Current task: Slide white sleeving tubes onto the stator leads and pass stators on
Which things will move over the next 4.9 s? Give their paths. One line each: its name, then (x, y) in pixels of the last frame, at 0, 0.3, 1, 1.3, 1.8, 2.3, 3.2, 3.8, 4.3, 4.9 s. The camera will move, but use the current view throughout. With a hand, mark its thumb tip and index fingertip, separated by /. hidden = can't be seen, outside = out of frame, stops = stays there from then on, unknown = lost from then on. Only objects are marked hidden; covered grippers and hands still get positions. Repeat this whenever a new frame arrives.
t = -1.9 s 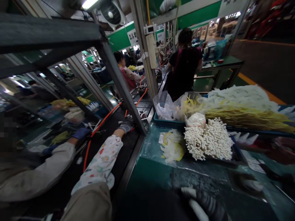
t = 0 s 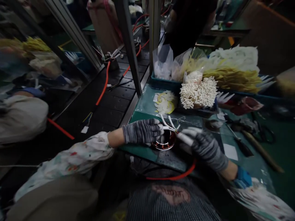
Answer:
stator with orange cable and white sleeved leads: (164, 138) (162, 141) (161, 134) (166, 135) (165, 135) (175, 138) (165, 132) stops
left hand: (154, 147)/(162, 143) (157, 142)/(163, 142) (154, 139)/(154, 136) (165, 144)/(164, 134) (186, 126)/(186, 121) (186, 137)/(188, 129) (159, 106)/(158, 104) (156, 117)/(161, 110) (163, 147)/(168, 139) (156, 133)/(159, 117)

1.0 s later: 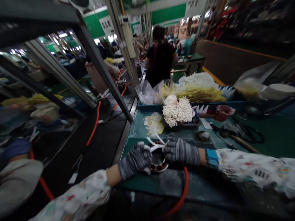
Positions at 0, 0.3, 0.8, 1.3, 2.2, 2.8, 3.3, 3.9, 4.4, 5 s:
stator with orange cable and white sleeved leads: (158, 158) (160, 158) (160, 158) (168, 160) (156, 156) (158, 156) (159, 156) (157, 156) (162, 167) (161, 167)
left hand: (152, 166)/(151, 161) (161, 169)/(158, 157) (175, 145)/(173, 139) (177, 157)/(177, 147) (152, 129)/(150, 126) (146, 142)/(149, 133) (159, 173)/(163, 162) (149, 158)/(150, 140) (156, 183)/(158, 155) (159, 183)/(160, 161)

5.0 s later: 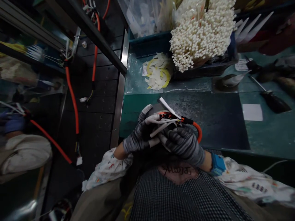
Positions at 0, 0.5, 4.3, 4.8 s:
stator with orange cable and white sleeved leads: (162, 123) (163, 122) (167, 107) (164, 109)
right hand: (164, 140)/(156, 138) (174, 135)/(164, 131) (198, 139)/(190, 135) (167, 111)/(168, 111)

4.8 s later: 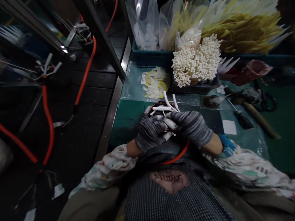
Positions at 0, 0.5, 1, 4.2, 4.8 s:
left hand: (171, 131)/(167, 128) (172, 132)/(167, 129) (171, 132)/(167, 128) (163, 132)/(158, 129) (162, 133)/(158, 129)
right hand: (165, 120)/(165, 120) (172, 123)/(170, 122) (174, 121)/(174, 120) (183, 86)/(186, 84) (178, 85)/(185, 82)

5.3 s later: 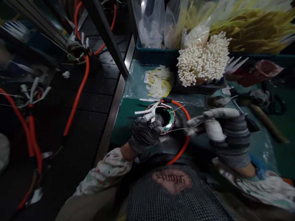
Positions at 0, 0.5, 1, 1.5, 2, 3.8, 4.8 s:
stator with orange cable and white sleeved leads: (162, 118) (163, 119) (163, 121) (162, 120) (163, 119) (161, 118) (169, 135)
small thread snips: (223, 101) (223, 101) (223, 101) (223, 101) (223, 101) (218, 102) (175, 147)
left hand: (168, 135)/(162, 129) (167, 134)/(162, 130) (166, 134)/(162, 129) (166, 133)/(162, 130) (167, 134)/(162, 129) (158, 113)/(158, 101) (168, 151)/(172, 129)
right hand: (209, 118)/(208, 120) (206, 154)/(185, 153) (165, 125)/(162, 121) (168, 127)/(165, 125) (172, 131)/(166, 130) (218, 99)/(226, 101) (176, 155)/(174, 149)

